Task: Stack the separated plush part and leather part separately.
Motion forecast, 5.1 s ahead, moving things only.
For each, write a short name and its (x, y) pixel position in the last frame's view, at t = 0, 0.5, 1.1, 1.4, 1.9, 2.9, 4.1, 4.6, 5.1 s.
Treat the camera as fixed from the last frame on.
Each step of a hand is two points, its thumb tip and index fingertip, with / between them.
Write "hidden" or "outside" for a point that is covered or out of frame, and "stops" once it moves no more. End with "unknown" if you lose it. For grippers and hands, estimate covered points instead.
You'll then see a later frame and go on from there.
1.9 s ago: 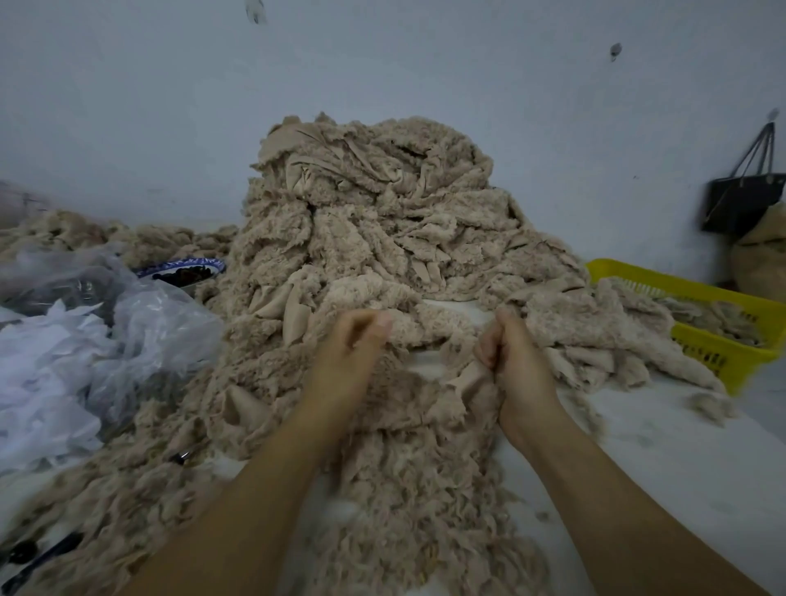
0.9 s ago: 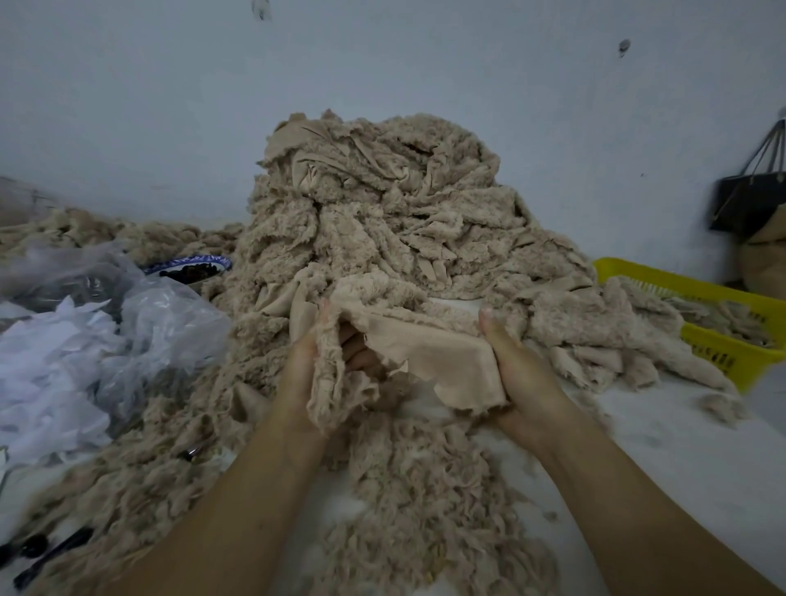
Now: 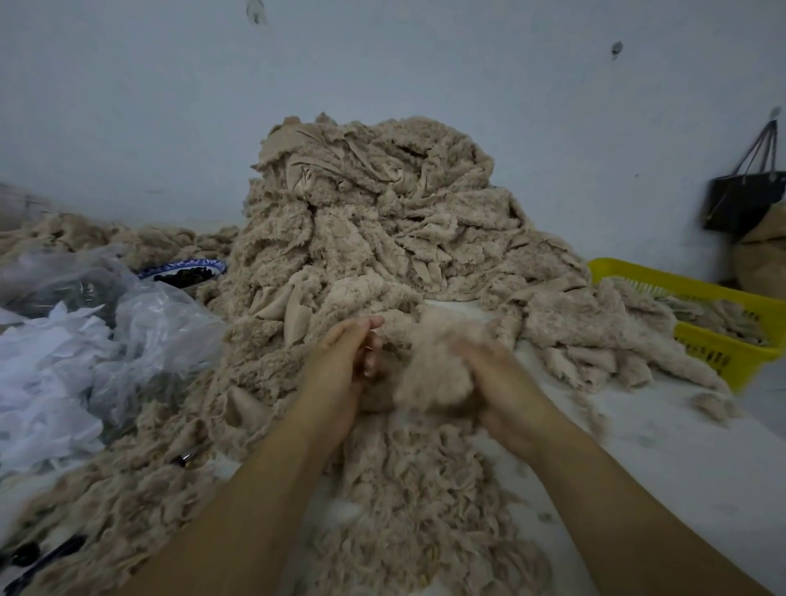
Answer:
beige plush fabric piece: (436, 362) (596, 301) (596, 301) (596, 301) (596, 301) hidden hidden hidden hidden
beige plush fabric piece: hidden (394, 329) (401, 347) (433, 395) (409, 368) (537, 292) (612, 311) stops
beige plush fabric piece: hidden hidden hidden hidden hidden hidden (383, 336) (428, 342) (452, 336)
left hand: (363, 322)/(381, 320) (411, 363)/(419, 378) (368, 324)/(382, 322) (434, 388)/(453, 372) (397, 339)/(410, 350) (362, 329)/(379, 323) (368, 342)/(341, 315) (428, 362)/(430, 359) (382, 348)/(378, 363)
right hand: (448, 330)/(436, 333) (470, 347)/(457, 358) (426, 363)/(427, 402) (436, 340)/(416, 350) (445, 346)/(454, 363) (540, 297)/(516, 304) (434, 356)/(418, 372) (422, 341)/(404, 352) (506, 317)/(495, 332)

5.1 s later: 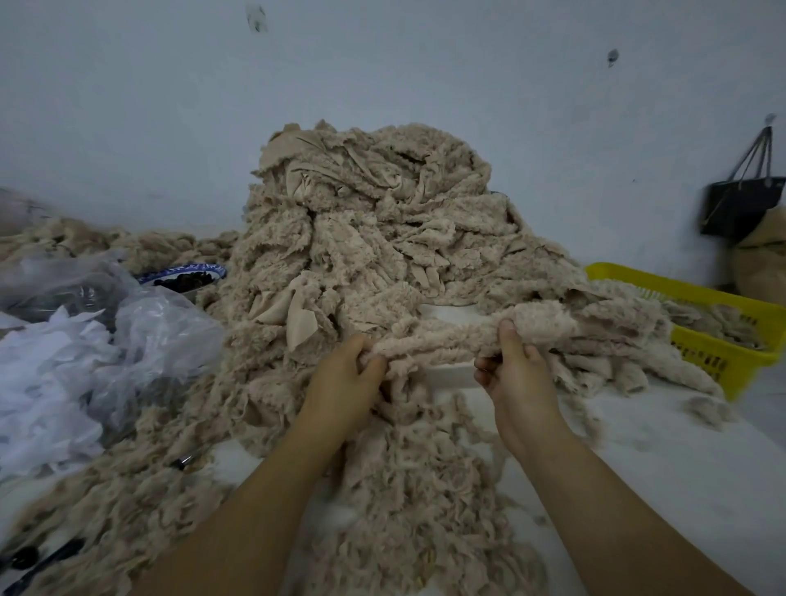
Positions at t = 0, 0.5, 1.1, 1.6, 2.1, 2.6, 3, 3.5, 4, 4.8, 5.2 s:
beige plush fabric piece: (448, 340) (411, 351) (408, 360) (408, 372) (402, 380) (402, 381) (415, 380) (416, 362) (430, 356) (435, 326) (531, 288)
left hand: (380, 352)/(375, 366) (391, 327)/(399, 358) (373, 340)/(360, 363) (385, 318)/(414, 339) (381, 309)/(406, 330) (387, 320)/(406, 332) (438, 354)/(427, 365) (342, 317)/(357, 316) (424, 347)/(429, 348) (399, 340)/(422, 321) (381, 340)/(380, 326)
right hand: (502, 321)/(491, 336) (430, 330)/(402, 346) (461, 328)/(443, 339) (425, 336)/(397, 346) (439, 352)/(427, 351) (422, 364)/(407, 360) (433, 335)/(413, 341) (467, 328)/(454, 327) (437, 354)/(412, 358) (445, 319)/(416, 348) (546, 291)/(506, 295)

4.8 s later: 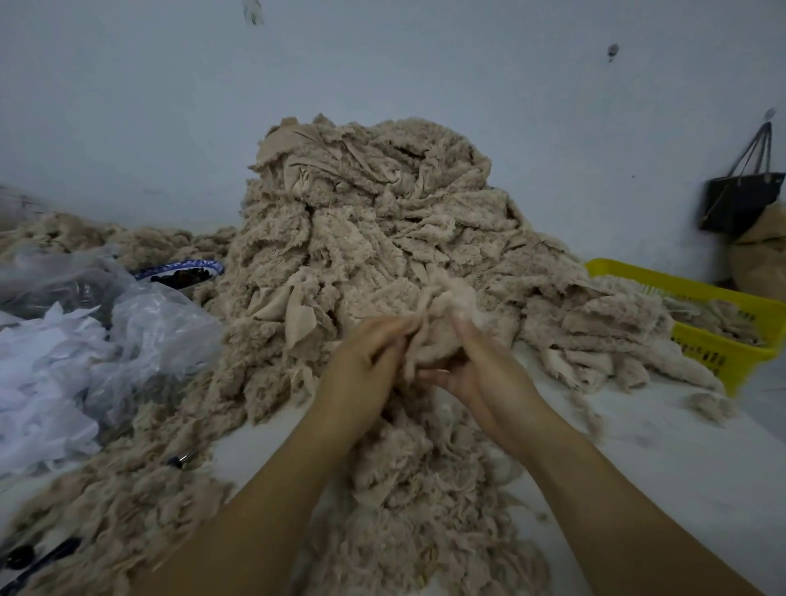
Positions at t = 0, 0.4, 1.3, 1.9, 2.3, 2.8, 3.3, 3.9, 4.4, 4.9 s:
beige plush fabric piece: (436, 322) (533, 284) (622, 335) stops
beige plush fabric piece: hidden hidden (399, 333) (392, 334) (377, 347) (418, 358) (374, 357) (384, 360) (358, 367) (366, 351)
left hand: (399, 336)/(423, 317) (381, 336)/(380, 322) (440, 377)/(445, 382) (381, 316)/(419, 338) (319, 306)/(328, 317) (391, 333)/(376, 380) (422, 333)/(435, 316) (333, 304)/(384, 302) (271, 310)/(312, 299) (309, 296)/(345, 292)
right hand: (446, 315)/(417, 345) (548, 286)/(508, 290) (429, 337)/(416, 372) (400, 366)/(431, 388) (429, 362)/(454, 380) (495, 339)/(502, 350) (424, 331)/(426, 329) (432, 362)/(448, 371) (531, 317)/(522, 342) (420, 372)/(424, 373)

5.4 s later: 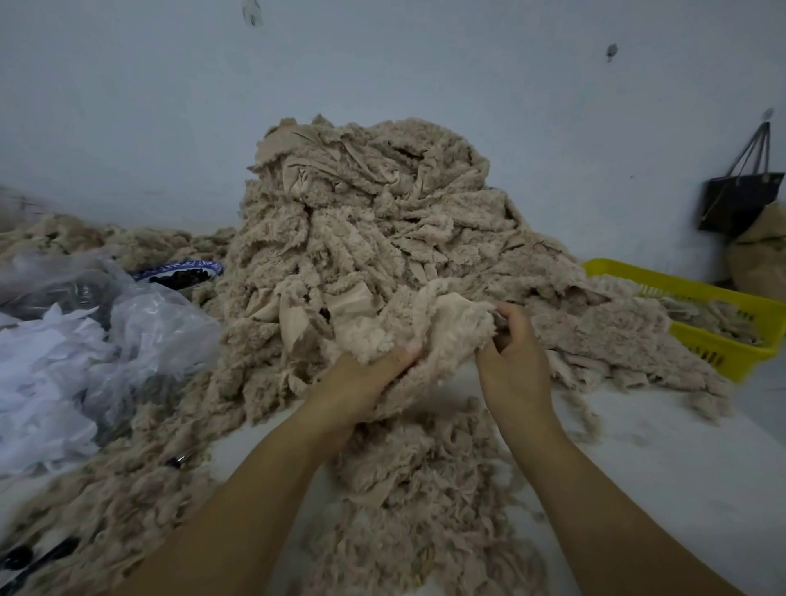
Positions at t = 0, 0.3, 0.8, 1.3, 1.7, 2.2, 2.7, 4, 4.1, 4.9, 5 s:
beige plush fabric piece: (424, 338) (407, 332) (401, 368) (375, 343) (396, 351) (390, 363) (407, 369) (392, 383) (373, 365) (353, 343) (365, 354)
left hand: (420, 343)/(403, 323) (372, 320)/(391, 328) (419, 353)/(430, 354) (350, 319)/(367, 307) (396, 349)/(415, 339) (382, 339)/(409, 335) (396, 328)/(400, 335) (404, 325)/(413, 341) (373, 311)/(397, 326) (308, 295)/(360, 297) (319, 298)/(375, 306)
right hand: (465, 318)/(473, 304) (471, 333)/(473, 324) (446, 338)/(444, 331) (433, 358)/(430, 359) (433, 328)/(418, 355) (404, 355)/(413, 381) (447, 341)/(458, 363) (408, 343)/(424, 377) (426, 338)/(447, 373) (441, 332)/(439, 365) (443, 326)/(411, 349)

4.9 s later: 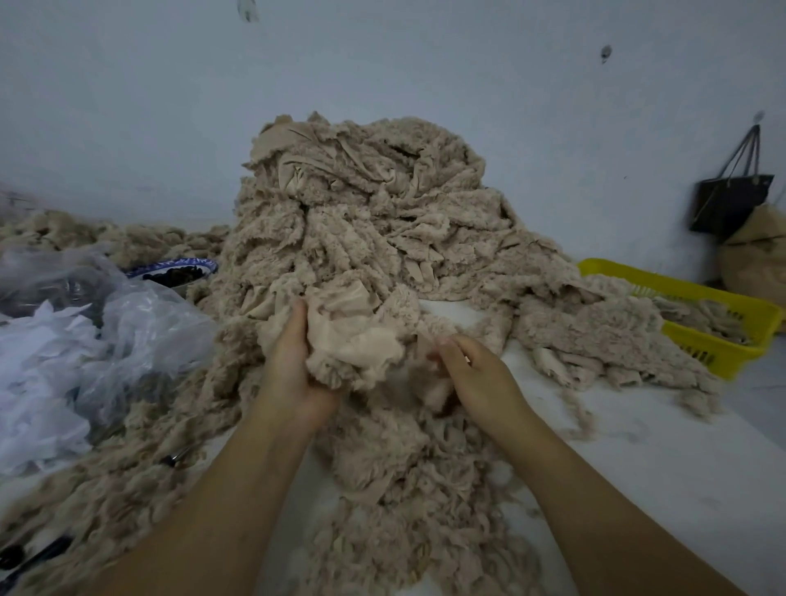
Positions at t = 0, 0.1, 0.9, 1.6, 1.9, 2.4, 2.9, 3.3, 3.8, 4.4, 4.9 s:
beige plush fabric piece: (350, 342) (362, 352) (387, 368) (314, 363) (372, 347) (394, 338) (419, 347) (593, 284) (583, 315) stops
left hand: (304, 293)/(357, 296) (316, 296)/(372, 305) (352, 312)/(378, 321) (292, 322)/(322, 321) (338, 299)/(389, 314) (376, 326)/(401, 318) (426, 362)/(438, 332) (415, 379)/(410, 374) (432, 361)/(429, 359) (401, 334)/(410, 359) (354, 312)/(376, 332)
right hand: (438, 330)/(436, 364) (440, 325)/(408, 347) (403, 341)/(441, 379) (457, 307)/(446, 321) (404, 347)/(416, 406) (435, 324)/(436, 339) (425, 336)/(419, 326) (544, 305)/(501, 320) (442, 332)/(418, 348) (420, 358)/(412, 352) (510, 320)/(493, 333)

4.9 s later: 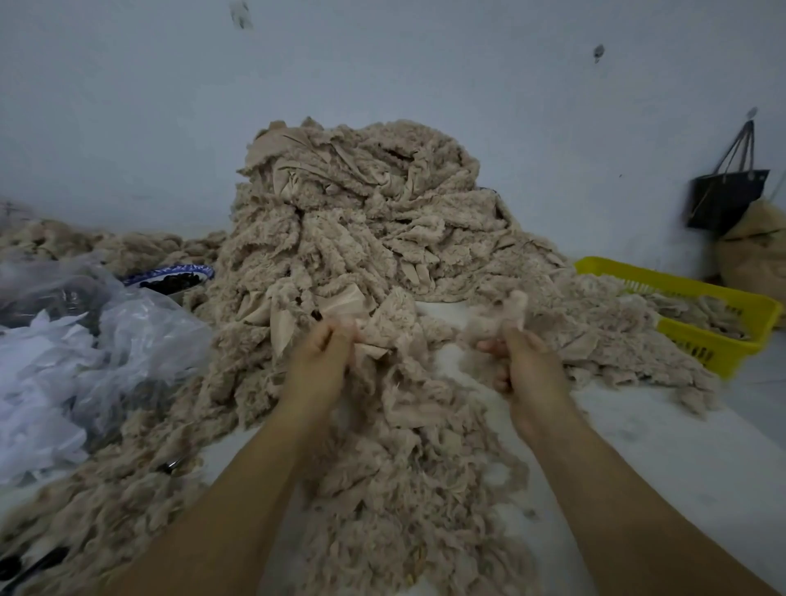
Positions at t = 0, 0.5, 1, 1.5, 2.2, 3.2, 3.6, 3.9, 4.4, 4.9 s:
beige plush fabric piece: (411, 369) (385, 344) (428, 348) (621, 321) stops
beige plush fabric piece: hidden hidden hidden (399, 361) (403, 377) (421, 354) (411, 341) (422, 344) (444, 343) (538, 289)
left hand: (348, 315)/(370, 334) (366, 310)/(387, 312) (366, 308)/(411, 322) (393, 378)/(386, 390) (399, 340)/(417, 368) (379, 336)/(390, 337) (331, 319)/(352, 308) (376, 333)/(387, 305) (356, 342)/(379, 334) (385, 352)/(384, 323)
right hand: (502, 320)/(486, 333) (412, 372)/(419, 382) (405, 353)/(407, 363) (458, 341)/(453, 341) (395, 373)/(410, 403) (488, 323)/(476, 318) (482, 324)/(468, 321) (439, 327)/(439, 322) (445, 323)/(436, 330) (440, 341)/(426, 356)

